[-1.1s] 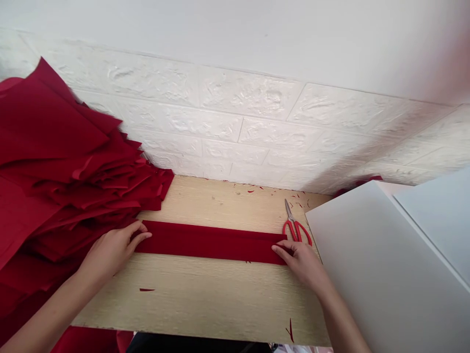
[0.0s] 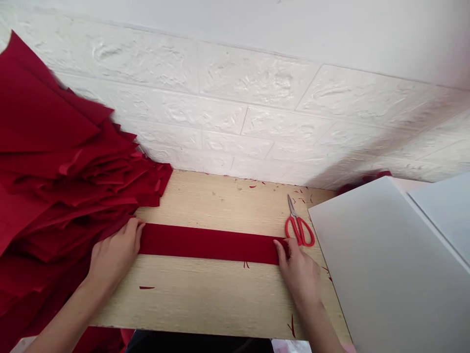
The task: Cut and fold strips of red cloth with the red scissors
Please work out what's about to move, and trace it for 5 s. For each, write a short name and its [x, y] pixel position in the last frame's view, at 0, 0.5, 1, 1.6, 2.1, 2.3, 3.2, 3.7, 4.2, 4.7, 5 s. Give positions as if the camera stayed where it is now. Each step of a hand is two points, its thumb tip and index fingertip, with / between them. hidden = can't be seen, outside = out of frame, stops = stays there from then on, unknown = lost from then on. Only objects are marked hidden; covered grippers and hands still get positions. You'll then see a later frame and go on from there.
left hand: [141, 227]/[137, 228] [139, 227]/[131, 227] [141, 225]/[134, 230] [140, 226]/[132, 231] [141, 226]/[133, 231] [142, 226]/[133, 231] [142, 226]/[130, 234] [142, 224]/[131, 234] [140, 224]/[134, 227] [141, 222]/[130, 219] [140, 222]/[137, 220]
right hand: [278, 242]/[282, 246] [279, 241]/[282, 247] [279, 238]/[282, 245] [282, 241]/[284, 247] [283, 240]/[285, 247] [284, 241]/[285, 247] [289, 246]/[287, 252] stops

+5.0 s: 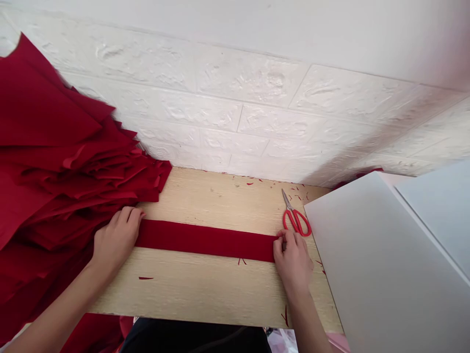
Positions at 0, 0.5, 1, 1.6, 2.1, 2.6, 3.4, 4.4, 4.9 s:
left hand: [139, 216]/[137, 215] [231, 271]/[233, 234] [161, 229]/[157, 206] [155, 227]/[147, 206] [156, 228]/[147, 205] [160, 231]/[169, 216] [188, 228]/[192, 206] [170, 227]/[168, 202] [163, 223]/[166, 202]
right hand: [282, 239]/[278, 236] [282, 238]/[277, 236] [282, 238]/[278, 237] [180, 254]/[190, 222] [266, 247]/[268, 224] [273, 246]/[276, 224] [274, 247]/[276, 224] [254, 252]/[260, 228] [269, 252]/[277, 230]

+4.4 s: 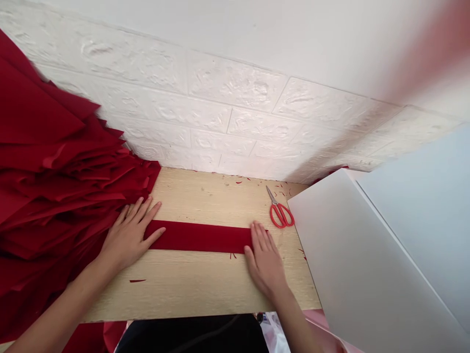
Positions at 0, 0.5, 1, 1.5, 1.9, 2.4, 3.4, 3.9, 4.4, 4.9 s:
folded red cloth strip: [197, 236] [201, 237] [204, 237] [193, 235] [193, 234] [195, 235] [209, 243] [204, 236] [192, 236] [188, 238]
left hand: [162, 227]/[159, 203] [155, 224]/[157, 203] [151, 225]/[157, 217] [215, 225]/[219, 227] [245, 235]/[245, 232] [242, 229]/[242, 230] [254, 219]/[253, 225] [200, 242]/[205, 231] [158, 249]/[152, 240] [248, 201]/[246, 202]
right hand: [245, 245]/[249, 222] [258, 245]/[265, 224] [259, 245]/[267, 223] unknown

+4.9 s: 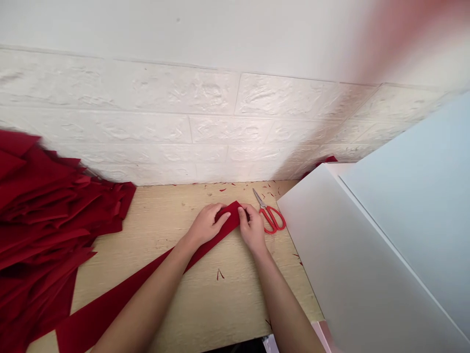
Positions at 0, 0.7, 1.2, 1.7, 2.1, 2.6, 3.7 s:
folded red cloth strip: [163, 267] [163, 265] [161, 266] [160, 264] [161, 265] [165, 271] [167, 280]
left hand: [230, 211]/[229, 212] [229, 214]/[218, 224] [228, 213]/[216, 223] [224, 208]/[214, 220] [229, 212]/[220, 224] [224, 220]/[215, 232] [136, 289]/[147, 273]
right hand: [240, 207]/[235, 210] [240, 205]/[236, 207] [242, 206]/[241, 205] [244, 204]/[243, 203] [237, 203]/[235, 208] [239, 204]/[236, 210] [231, 209]/[227, 212]

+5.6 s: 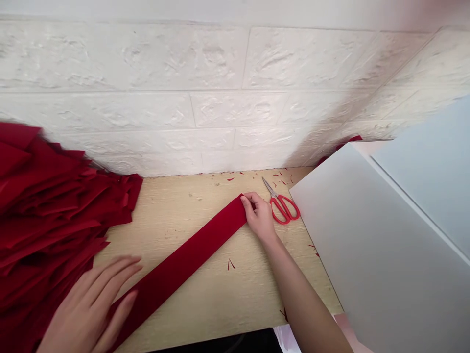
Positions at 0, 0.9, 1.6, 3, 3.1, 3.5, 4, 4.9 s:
folded red cloth strip: [178, 267] [193, 268] [187, 271] [164, 267] [163, 267] [160, 266] [160, 265] [162, 270]
red-handled scissors: [278, 199] [274, 197] [273, 203] [226, 239] [225, 239] stops
left hand: [142, 278]/[155, 255] [228, 216]/[223, 224] [224, 212]/[216, 224] [201, 196]/[195, 212] [201, 197]/[195, 212] [199, 196]/[198, 210] [200, 196]/[195, 211] [200, 203]/[198, 218]
right hand: [242, 196]/[239, 201] [264, 197]/[261, 196] [278, 210]/[279, 210] [217, 245]/[220, 238] [216, 246]/[219, 239] [217, 242]/[218, 240] [217, 242]/[217, 241] [215, 239]/[216, 245]

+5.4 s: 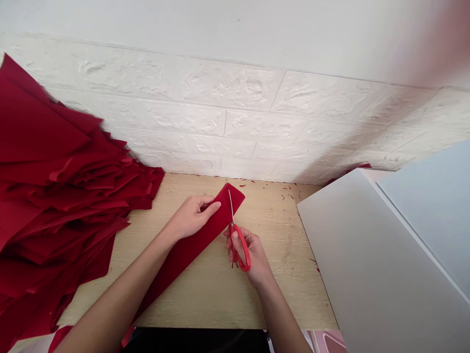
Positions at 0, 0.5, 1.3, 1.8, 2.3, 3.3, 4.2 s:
left hand: [222, 203]/[217, 217] [225, 202]/[222, 212] [228, 204]/[221, 215] [228, 203]/[223, 214] [228, 205]/[222, 215] [233, 212]/[226, 224] [234, 213]/[227, 225]

